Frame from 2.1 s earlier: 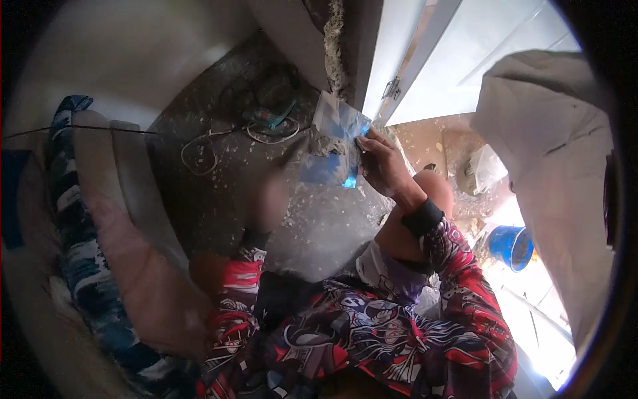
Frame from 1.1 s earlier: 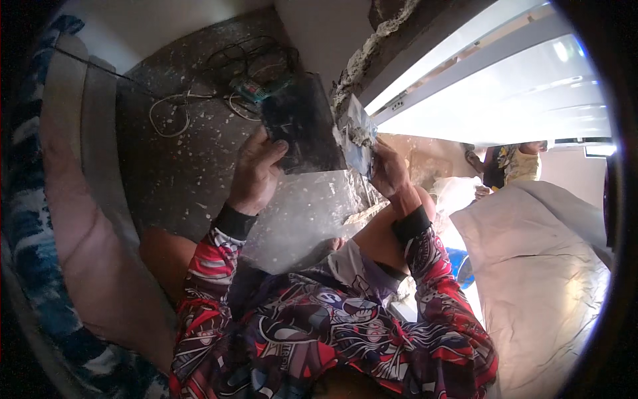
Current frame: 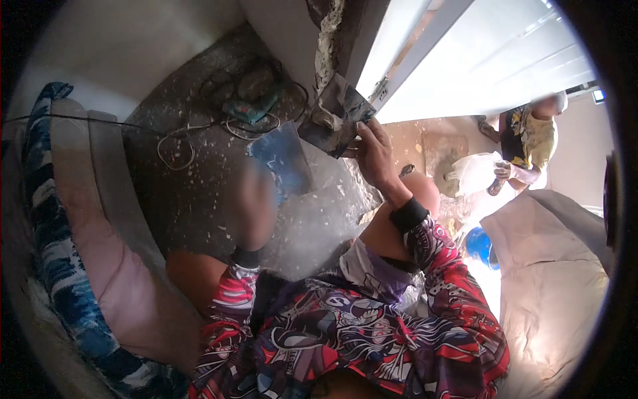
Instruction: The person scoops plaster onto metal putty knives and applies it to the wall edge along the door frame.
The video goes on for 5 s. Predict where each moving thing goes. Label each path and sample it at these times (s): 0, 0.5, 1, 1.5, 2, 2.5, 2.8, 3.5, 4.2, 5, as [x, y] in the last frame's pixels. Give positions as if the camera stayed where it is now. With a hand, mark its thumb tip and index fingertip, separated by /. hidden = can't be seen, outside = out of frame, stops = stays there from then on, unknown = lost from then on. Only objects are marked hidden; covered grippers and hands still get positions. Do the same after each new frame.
rectangular metal putty knife: [281, 162] [301, 166] [317, 171] [294, 160] [317, 165] [301, 61] outside outside outside outside
rectangular metal putty knife: [336, 116] [336, 113] [334, 108] [330, 120] [331, 122] [343, 137] [347, 137] [357, 138] [345, 138] [345, 136]
left hand: [269, 174]/[268, 174] [287, 177]/[287, 173] [304, 180]/[303, 172] [281, 169]/[282, 167] [303, 171]/[304, 162] [297, 93]/[291, 79] outside outside [373, 9]/outside outside
right hand: [360, 123]/[349, 119] [357, 126]/[346, 115] [355, 122]/[346, 109] [348, 126]/[335, 120] [346, 131]/[340, 138] [363, 125]/[354, 133] [369, 126]/[358, 131] [377, 128]/[367, 134] [362, 129]/[356, 134] [363, 126]/[358, 136]

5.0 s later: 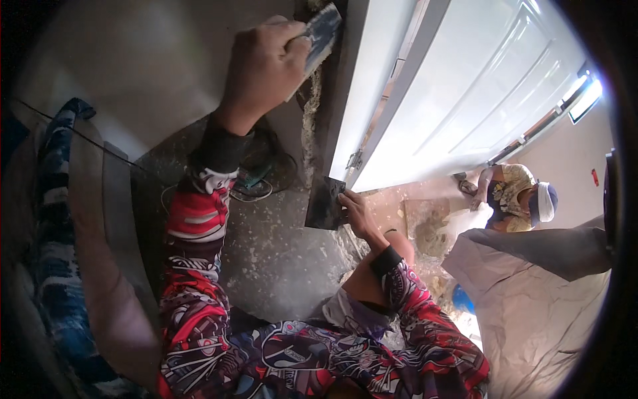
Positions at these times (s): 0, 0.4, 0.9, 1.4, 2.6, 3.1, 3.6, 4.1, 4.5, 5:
rectangular metal putty knife: [319, 36] [314, 38] [321, 66] [312, 49] [336, 90] [270, 171] [284, 210] [261, 229] [290, 223] [281, 208]
rectangular metal putty knife: [325, 202] [322, 203] [323, 204] [325, 204] [330, 216] [318, 193] [310, 198] [311, 221] [316, 217] [324, 213]
left hand: [306, 35]/[300, 25] [303, 38]/[297, 28] [319, 92]/[316, 92] [302, 65]/[297, 57] [338, 128]/[339, 109] [261, 189]/[259, 188] [276, 227]/[278, 224] [251, 219]/[261, 218] [283, 215]/[293, 214] [260, 201]/[270, 198]
right hand: [341, 194]/[337, 203] [339, 194]/[336, 204] [338, 195]/[335, 204] [340, 195]/[339, 206] [337, 197]/[334, 203] [342, 192]/[336, 193] [333, 196]/[327, 198] [329, 211]/[322, 210] [336, 209]/[326, 204] [346, 205]/[338, 200]

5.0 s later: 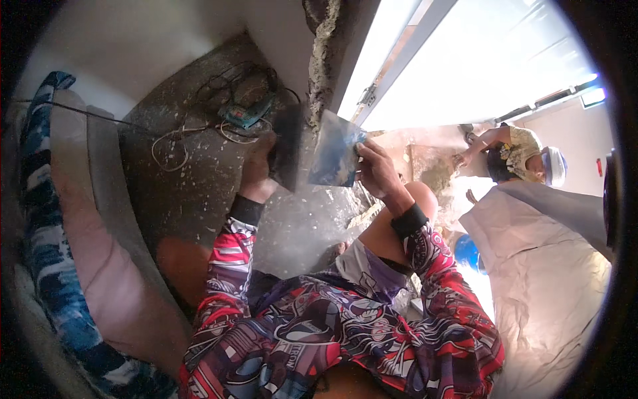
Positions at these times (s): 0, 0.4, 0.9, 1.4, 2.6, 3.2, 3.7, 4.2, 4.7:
rectangular metal putty knife: [287, 146] [299, 163] [310, 171] [370, 52] [368, 63] [350, 91] [320, 122] [278, 145] [254, 177]
rectangular metal putty knife: [336, 151] [339, 149] [347, 143] [354, 141] [360, 143] [363, 153] [370, 165] [364, 156] [334, 175]
left hand: [263, 138]/[274, 134] [287, 153]/[294, 153] [306, 181]/[298, 179] [304, 60]/[329, 18] [319, 64]/[353, 40] [316, 93]/[342, 71] [302, 130]/[307, 115] [274, 161]/[276, 160] [246, 181]/[251, 179]
right hand: [361, 142]/[352, 137] [363, 143]/[352, 137] [369, 138]/[359, 138] [378, 136]/[368, 130] [384, 140]/[373, 133] [386, 147]/[375, 141] [390, 159]/[380, 155] [389, 149]/[378, 141] [354, 162]/[346, 162]

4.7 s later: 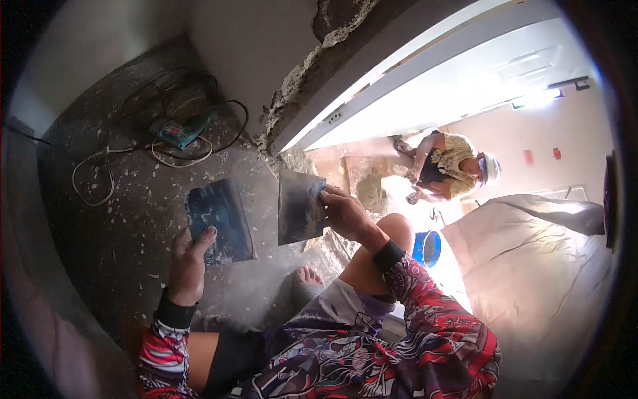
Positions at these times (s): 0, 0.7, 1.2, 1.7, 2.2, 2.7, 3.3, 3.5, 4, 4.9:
rectangular metal putty knife: [219, 221] [227, 219] [226, 204] [203, 199] [199, 201] stops
rectangular metal putty knife: [301, 206] [292, 174] [258, 181] [236, 167] [230, 165] stops
left hand: [211, 228]/[215, 224] [213, 244]/[211, 241] [226, 222]/[230, 219] [197, 221]/[203, 224] [193, 224]/[198, 223] [191, 220]/[198, 222] [189, 224]/[197, 224] [190, 224]/[197, 223] [194, 223]/[199, 224] [195, 221]/[197, 221]
right hand: [323, 191]/[312, 191] [323, 170]/[310, 164] [273, 195]/[260, 201] [415, 79]/[391, 47] [386, 103]/[357, 78] [400, 73]/[386, 52] [397, 59]/[378, 45] [393, 65]/[378, 49] [380, 97]/[419, 58] [317, 131]/[354, 76]

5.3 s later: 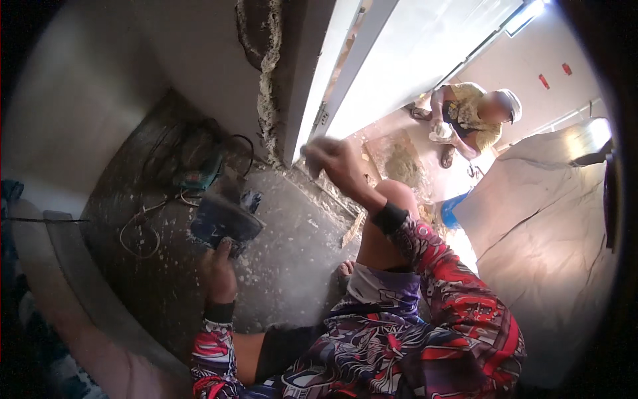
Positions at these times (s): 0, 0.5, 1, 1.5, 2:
rectangular metal putty knife: [224, 223] [237, 223] [311, 270] [322, 246] [281, 208]
rectangular metal putty knife: [236, 189] [256, 191] [355, 164] [461, 206] [406, 203]
left hand: [223, 241]/[230, 241] [236, 241]/[242, 240] [297, 277]/[304, 273] [307, 248]/[306, 241] [273, 218]/[273, 222]
right hand: [307, 148]/[306, 159] [277, 207]/[265, 213] [380, 166]/[370, 168] [484, 212]/[466, 202] [438, 200]/[421, 196]

